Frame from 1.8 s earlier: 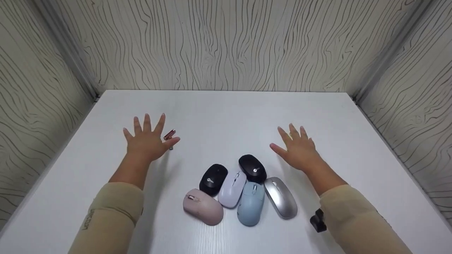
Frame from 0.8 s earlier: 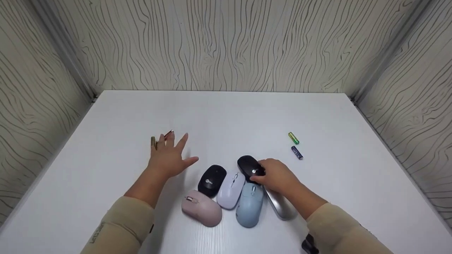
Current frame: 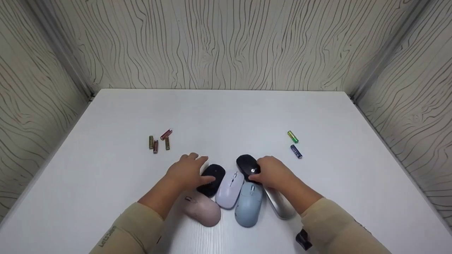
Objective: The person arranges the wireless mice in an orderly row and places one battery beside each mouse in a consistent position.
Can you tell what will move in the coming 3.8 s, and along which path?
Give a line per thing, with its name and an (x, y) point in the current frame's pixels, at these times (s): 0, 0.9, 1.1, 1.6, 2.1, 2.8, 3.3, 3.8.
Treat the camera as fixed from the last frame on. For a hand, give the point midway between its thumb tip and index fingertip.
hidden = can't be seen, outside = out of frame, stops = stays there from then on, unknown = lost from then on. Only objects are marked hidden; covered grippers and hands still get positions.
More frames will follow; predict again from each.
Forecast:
black wireless mouse: (211, 180) (213, 177) (213, 177) (207, 158) (199, 132) (199, 121) (200, 126) (200, 127)
left hand: (216, 174) (220, 185) (220, 185) (213, 166) (204, 138) (205, 129) (205, 134) (206, 135)

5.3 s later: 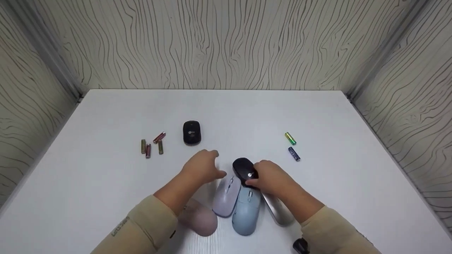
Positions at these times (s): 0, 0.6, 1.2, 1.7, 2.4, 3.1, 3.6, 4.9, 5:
lavender wireless mouse: (227, 195) (227, 196) (226, 194) (220, 189) (215, 182) (212, 177) (213, 172) hidden hidden
left hand: (226, 170) (238, 192) (237, 189) (229, 188) (223, 180) (219, 179) (221, 171) (233, 136) (234, 137)

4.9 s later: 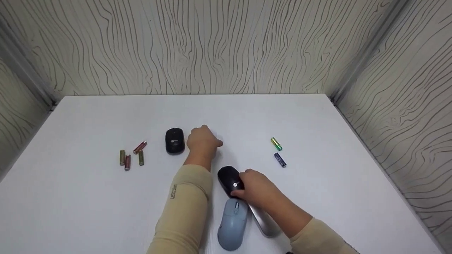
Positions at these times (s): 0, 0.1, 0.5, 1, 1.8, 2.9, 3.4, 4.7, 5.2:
pink wireless mouse: (183, 238) (183, 238) (183, 238) (183, 238) (183, 238) (183, 238) (183, 238) (191, 214) (191, 213)
left hand: (218, 144) (219, 144) (221, 143) (222, 139) (212, 142) (207, 199) (194, 229) (202, 218) (200, 204)

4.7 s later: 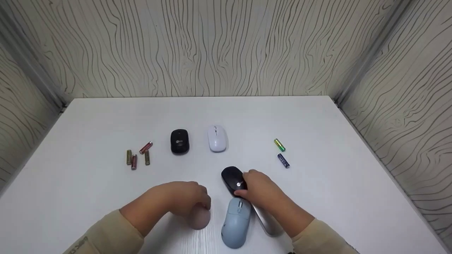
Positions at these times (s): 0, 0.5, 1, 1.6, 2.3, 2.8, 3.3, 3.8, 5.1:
black wireless mouse: (234, 181) (234, 181) (232, 181) (231, 181) (238, 170) (248, 145) (250, 138) stops
pink wireless mouse: (195, 212) (194, 211) (195, 210) (192, 206) (188, 208) (189, 207) (186, 204) (186, 202) (185, 205)
left hand: (205, 217) (204, 203) (206, 210) (206, 203) stops
right hand: (245, 193) (245, 194) (240, 190) (238, 189) (246, 178) (255, 150) (257, 142) stops

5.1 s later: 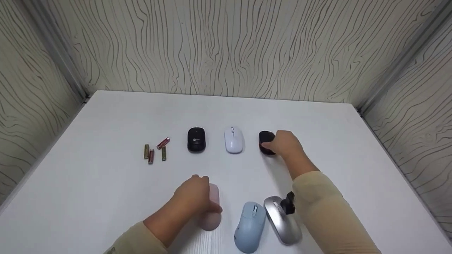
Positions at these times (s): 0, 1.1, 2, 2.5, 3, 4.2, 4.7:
pink wireless mouse: (209, 207) (209, 207) (206, 203) (205, 202) (201, 189) (196, 176) (194, 176)
left hand: (219, 203) (219, 202) (217, 196) (217, 198) (209, 187) (206, 172) (227, 183)
right hand: (276, 147) (278, 211) stops

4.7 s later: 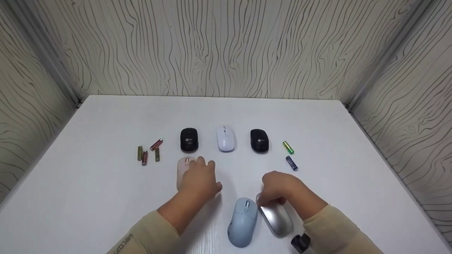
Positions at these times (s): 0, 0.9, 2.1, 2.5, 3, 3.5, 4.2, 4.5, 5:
light blue wireless mouse: (242, 222) (244, 222) (232, 207) (230, 190) (232, 175) stops
left hand: (219, 180) (256, 214) (243, 201) (240, 185) (241, 172) (242, 174) (242, 173) (240, 172) (224, 162)

